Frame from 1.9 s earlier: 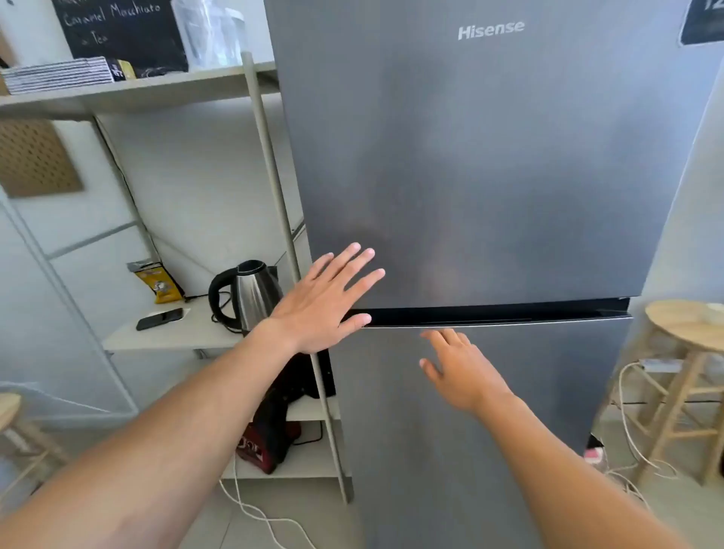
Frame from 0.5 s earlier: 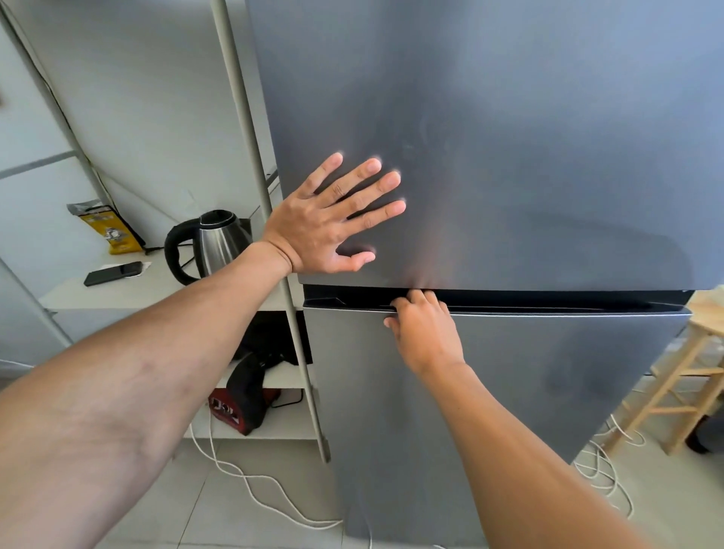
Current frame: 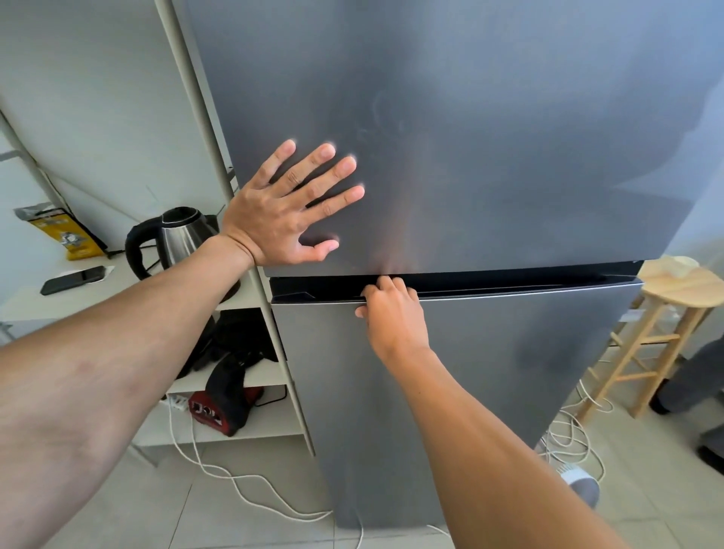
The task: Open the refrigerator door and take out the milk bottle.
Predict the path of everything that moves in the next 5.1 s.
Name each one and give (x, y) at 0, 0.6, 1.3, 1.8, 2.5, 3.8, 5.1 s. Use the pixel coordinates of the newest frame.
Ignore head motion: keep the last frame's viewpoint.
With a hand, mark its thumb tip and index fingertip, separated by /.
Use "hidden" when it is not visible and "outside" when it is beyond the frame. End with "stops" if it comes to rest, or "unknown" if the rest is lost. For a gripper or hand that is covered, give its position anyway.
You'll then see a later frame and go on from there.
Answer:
lower refrigerator door: (436, 402) (442, 460) outside outside outside outside outside
left hand: (341, 231)/(362, 178) (332, 239)/(354, 184) (306, 404)/(339, 377) outside outside outside outside
right hand: (363, 300)/(366, 292) (385, 354)/(381, 344) (402, 535)/(471, 458) outside unknown

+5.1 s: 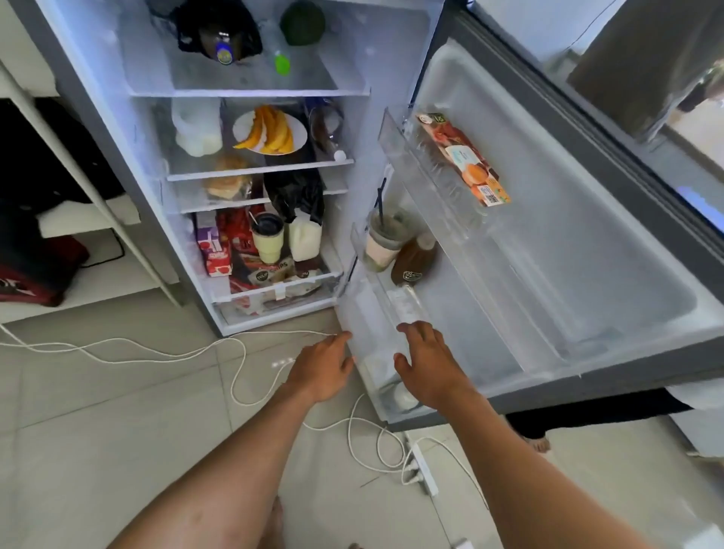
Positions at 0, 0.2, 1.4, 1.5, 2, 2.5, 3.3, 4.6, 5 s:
lower refrigerator door: (498, 260) (498, 260) (498, 260) (498, 260) (498, 260) (498, 260) (498, 260) (467, 327) (422, 334)
white plastic milk bottle: hidden hidden (386, 353) (385, 354) (370, 348) (340, 332) (303, 299) (467, 336) (238, 338)
white bottle cap: hidden hidden hidden hidden (364, 333) (334, 306) (313, 215) (622, 0) outside
left hand: (350, 356)/(350, 330) (353, 362)/(353, 344) (397, 378)/(391, 370) (399, 375)/(391, 373) (375, 345)/(371, 354) (342, 329)/(339, 344) (316, 245)/(299, 262) (601, 113)/(461, 215) (203, 39)/(170, 172)
right hand: (398, 353)/(399, 324) (392, 339)/(394, 305) (395, 339)/(400, 301) (395, 339)/(401, 300) (381, 336)/(394, 300) (375, 339)/(389, 303) (358, 293)/(372, 246) (703, 361)/outside (607, 371)/(591, 304)

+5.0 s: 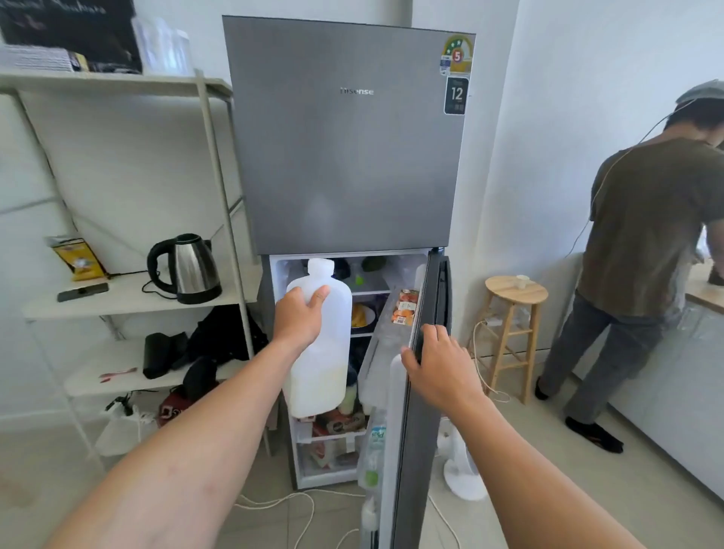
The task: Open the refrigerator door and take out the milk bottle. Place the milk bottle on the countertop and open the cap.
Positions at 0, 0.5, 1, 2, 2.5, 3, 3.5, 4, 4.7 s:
lower refrigerator door: (409, 402) (361, 361) (328, 333) (311, 308) (315, 302) stops
white plastic milk bottle: (318, 340) (264, 292) (222, 271) (219, 268) (216, 277) (221, 292) (206, 308) (129, 385) outside
white bottle cap: (321, 267) (265, 231) (221, 216) (216, 222) (214, 231) (216, 246) (193, 261) (95, 332) outside
left hand: (322, 282)/(312, 303) (265, 246)/(257, 270) (224, 230)/(213, 251) (219, 234)/(208, 251) (214, 242)/(206, 266) (218, 258)/(213, 277) (199, 273)/(192, 295) (110, 339)/(108, 370) outside
right hand: (407, 345)/(419, 337) (330, 312)/(342, 302) (280, 297)/(300, 277) (264, 275)/(284, 246) (265, 274)/(284, 247) (213, 316)/(235, 306) (205, 341)/(219, 325) (143, 420)/(156, 395) outside

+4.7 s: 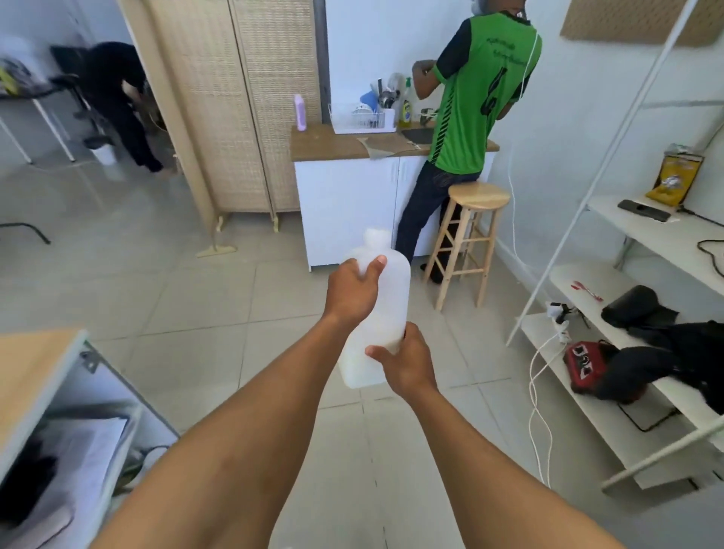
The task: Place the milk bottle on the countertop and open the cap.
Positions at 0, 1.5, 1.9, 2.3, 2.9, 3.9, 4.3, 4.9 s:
white plastic milk bottle: (377, 311) outside outside hidden hidden hidden hidden hidden
white bottle cap: (378, 238) outside hidden hidden hidden hidden hidden hidden
left hand: (380, 253)/(368, 282) outside unknown
right hand: (367, 347)/(391, 328) outside outside outside outside unknown

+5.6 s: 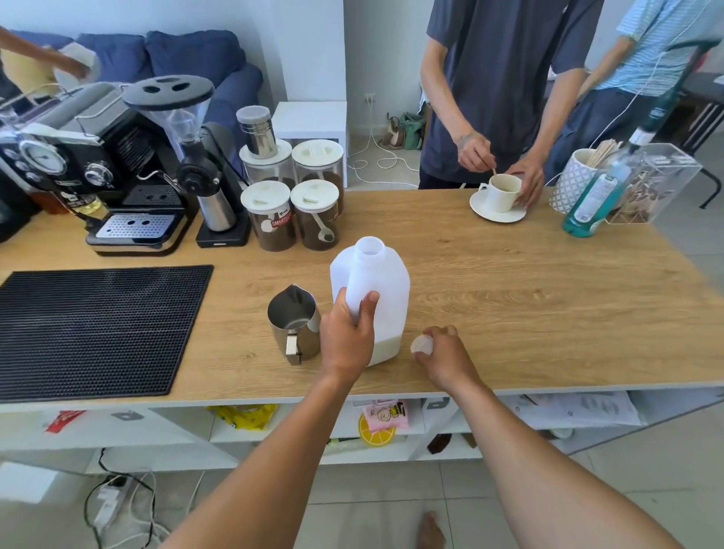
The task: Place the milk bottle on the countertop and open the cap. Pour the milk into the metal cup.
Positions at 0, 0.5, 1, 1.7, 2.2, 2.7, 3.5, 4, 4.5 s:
white plastic milk bottle: (372, 302) (373, 300) (370, 301) (363, 302) (352, 294) (359, 321) (374, 328) (368, 323) (372, 317)
white bottle cap: (422, 345) (422, 359) stops
left hand: (373, 289)/(366, 297) (374, 287)/(369, 295) (372, 303)/(357, 302) (294, 334)/(289, 343) (281, 328)/(285, 352) (271, 336)/(267, 362) (276, 345)/(271, 374) stops
right hand: (415, 350)/(424, 329) (420, 366)/(429, 340) (404, 335)/(396, 339) (352, 295)/(339, 306) (368, 242)/(359, 273) (328, 262)/(360, 289) (310, 296)/(353, 313) (307, 293)/(348, 303) (304, 294)/(343, 301)

